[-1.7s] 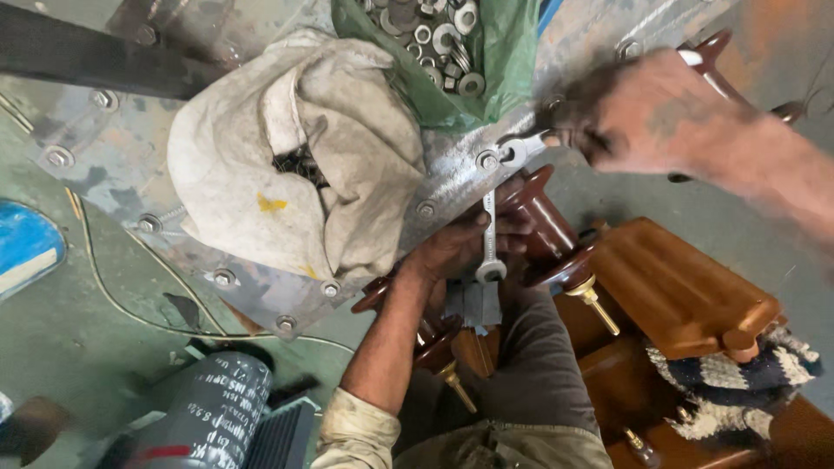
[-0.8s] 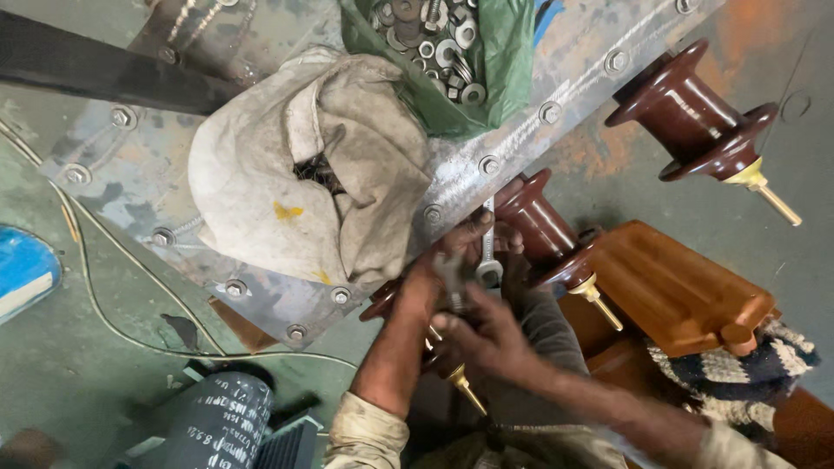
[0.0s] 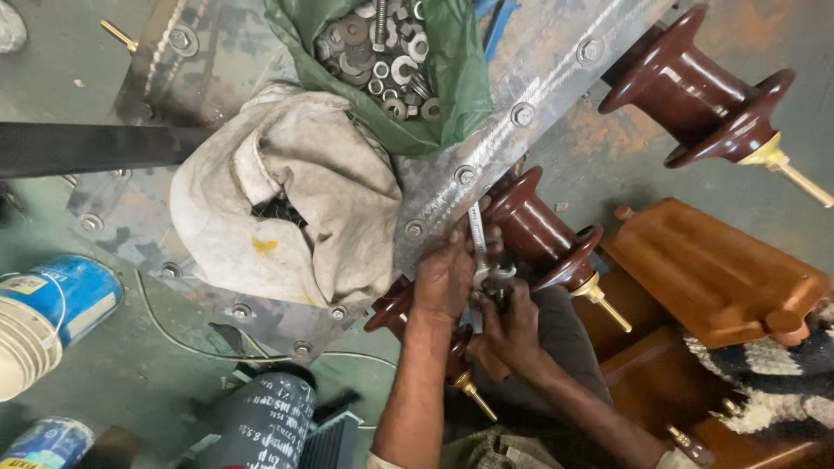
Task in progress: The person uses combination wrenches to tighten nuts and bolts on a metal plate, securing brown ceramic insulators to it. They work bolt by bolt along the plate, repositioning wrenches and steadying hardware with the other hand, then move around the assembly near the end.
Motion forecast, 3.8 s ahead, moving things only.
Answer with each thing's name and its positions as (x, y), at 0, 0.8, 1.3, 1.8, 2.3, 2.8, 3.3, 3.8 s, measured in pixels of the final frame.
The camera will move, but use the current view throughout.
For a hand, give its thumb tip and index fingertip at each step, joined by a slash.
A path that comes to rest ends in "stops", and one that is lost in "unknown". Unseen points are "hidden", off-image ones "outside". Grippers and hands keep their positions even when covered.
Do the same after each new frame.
silver open-ended wrench: (495, 284) (488, 139) (528, 209) (545, 256) (502, 305) (508, 154) (495, 158) (502, 132)
silver open-ended wrench: (478, 238) (482, 242) (488, 242) (479, 250) (481, 250) (473, 256) (469, 259) (469, 250)
left hand: (456, 226)/(472, 195) (453, 234)/(475, 193) (465, 228)/(481, 191) (473, 227)/(491, 205) (466, 227)/(487, 211) (473, 234)/(492, 210) (465, 230)/(481, 206) (474, 207)/(481, 214)
right hand: (484, 301)/(495, 285) (507, 106)/(488, 120) (525, 208)/(512, 212) (572, 269)/(575, 260) (527, 319)/(520, 302) (527, 118)/(525, 130) (508, 142)/(515, 113) (530, 110)/(529, 87)

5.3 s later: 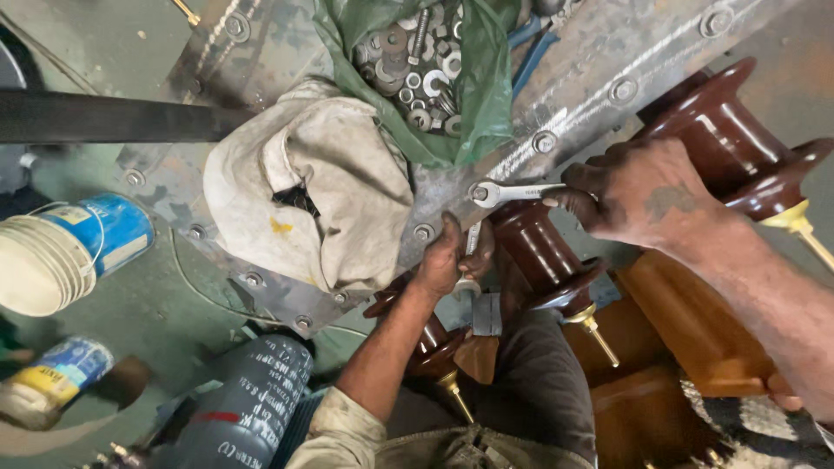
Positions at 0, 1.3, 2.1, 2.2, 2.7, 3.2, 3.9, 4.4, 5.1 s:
silver open-ended wrench: (532, 191) (539, 197) (526, 213) (554, 235) (536, 191) (539, 187) (542, 181) (540, 145) (536, 205)
silver open-ended wrench: (472, 245) (476, 249) (486, 231) (480, 240) (473, 246) (489, 212) (474, 251) (477, 225) (471, 239)
left hand: (442, 214)/(484, 251) (452, 213)/(490, 248) (468, 185)/(500, 222) (461, 200)/(495, 233) (447, 211)/(483, 249) (466, 160)/(499, 199) (449, 219)/(485, 256) (451, 179)/(483, 220) (466, 212)/(484, 240)
right hand: (570, 201)/(572, 185) (568, 212)/(585, 192) (536, 234)/(564, 248) (558, 246)/(589, 248) (560, 203)/(582, 187) (545, 193)/(570, 201) (562, 193)/(574, 153) (539, 157)/(573, 121) (537, 225)/(575, 236)

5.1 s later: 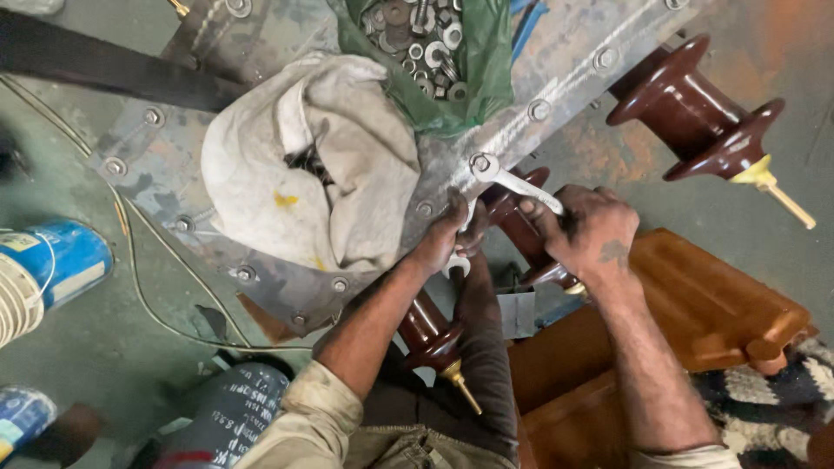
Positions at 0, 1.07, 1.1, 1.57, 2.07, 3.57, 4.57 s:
silver open-ended wrench: (524, 188) (549, 164) (545, 167) (536, 152) hidden (479, 180) (507, 179)
silver open-ended wrench: (463, 228) (464, 251) (466, 250) (465, 236) (474, 211) (463, 267) (500, 241)
left hand: (457, 200)/(474, 229) (467, 224)/(478, 253) (467, 223)/(478, 253) (460, 205)/(471, 235) (463, 172)/(478, 213) (451, 233)/(457, 212) (483, 213)/(495, 185)
right hand: (527, 206)/(562, 214) (583, 171)/(610, 145) (589, 173)/(620, 147) (546, 160)/(561, 131) unknown

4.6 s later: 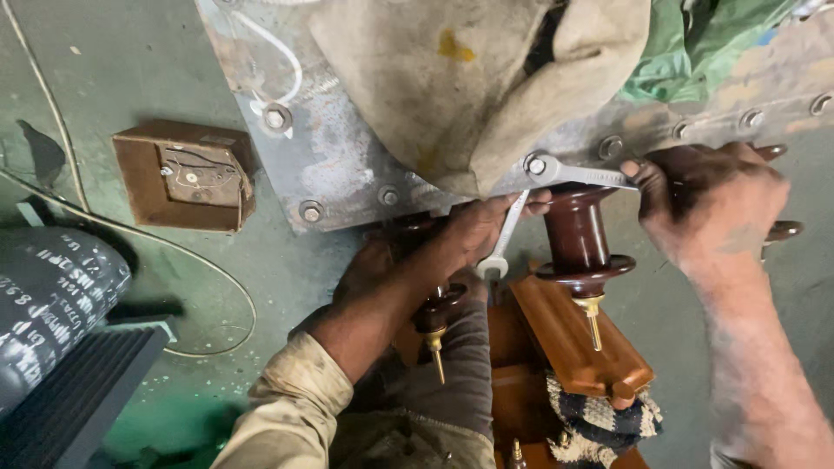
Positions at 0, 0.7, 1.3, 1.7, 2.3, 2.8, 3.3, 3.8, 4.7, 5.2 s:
silver open-ended wrench: (593, 176) (559, 203) (569, 212) (549, 185) (510, 200) (555, 165) (565, 147) (497, 199) (545, 162) (564, 168)
silver open-ended wrench: (508, 228) (501, 230) (477, 232) (483, 227) (486, 213) (472, 227) (480, 213) (469, 218) (466, 232) (467, 208)
left hand: (512, 195)/(530, 174) (513, 192)/(530, 177) (483, 202)/(497, 186) (488, 193)/(504, 178) (488, 154)/(525, 160) (464, 178)/(494, 174) (476, 160)/(506, 155) (476, 158)/(505, 164) (465, 193)/(488, 195) (478, 160)/(499, 159)
right hand: (633, 166)/(646, 161) (583, 226)/(593, 231) (598, 231)/(602, 229) (568, 194)/(579, 183) (491, 242)/(500, 243) (595, 169)/(594, 148) (581, 164)/(609, 133) (484, 248)/(494, 248) (590, 159)/(587, 133) (567, 184)/(600, 157)

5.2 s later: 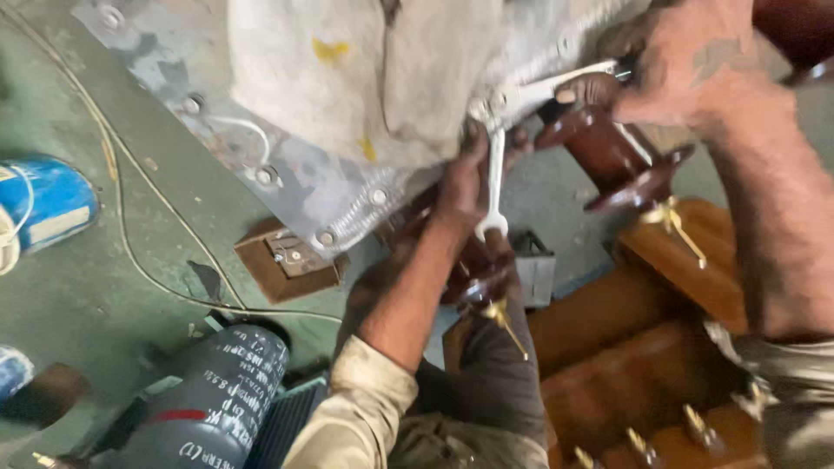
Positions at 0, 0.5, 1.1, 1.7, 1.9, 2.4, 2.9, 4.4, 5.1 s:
silver open-ended wrench: (553, 86) (505, 157) (526, 95) (554, 81) (550, 113) (561, 183) (557, 125) (537, 136) (551, 111)
silver open-ended wrench: (495, 176) (485, 183) (483, 211) (493, 173) (503, 166) (476, 205) (479, 207) (474, 207) (498, 168)
left hand: (481, 126)/(507, 115) (469, 130)/(504, 126) (456, 171)/(473, 177) (481, 108)/(509, 144) (480, 106)/(510, 112) (459, 156)/(486, 152) (454, 169)/(485, 171) (454, 169)/(477, 164) (475, 101)/(502, 131)
right hand: (562, 99)/(587, 53) (516, 194)/(528, 187) (563, 46)/(570, 28) (554, 107)/(586, 78) (559, 141)/(587, 147) (574, 189)/(603, 186) (583, 121)/(589, 100) (570, 134)/(580, 120) (565, 126)/(592, 129)

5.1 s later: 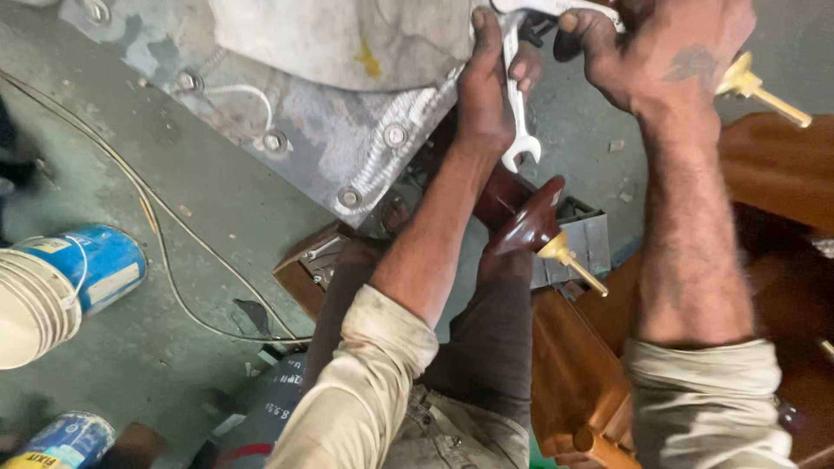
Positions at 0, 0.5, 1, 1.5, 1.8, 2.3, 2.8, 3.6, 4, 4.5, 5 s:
silver open-ended wrench: (560, 5) (573, 100) (549, 42) (555, 9) outside (518, 76) (495, 77) (543, 154) (571, 148) (604, 110) outside
silver open-ended wrench: (515, 94) (499, 148) (502, 141) (504, 121) (517, 91) (504, 108) (491, 113) (508, 134) (529, 113) (542, 105) (540, 113)
left hand: (473, 22)/(510, 52) (464, 96)/(503, 100) (470, 98)/(510, 102) (470, 55)/(519, 62) (485, 11)/(521, 33) (464, 35)/(505, 43) (460, 86)/(500, 93) (485, 109)/(511, 94) (491, 102)/(529, 81) (473, 86)/(508, 60) (490, 85)/(520, 69)
right hand: (581, 15)/(613, 11) (588, 111)/(637, 116) (594, 36)/(597, 15) (581, 20)/outside (602, 21)/(601, 16) (568, 153)/(591, 132) (508, 124)/(531, 56) (510, 181)/(519, 163) (533, 159)/(558, 143) (658, 113)/(613, 105) outside

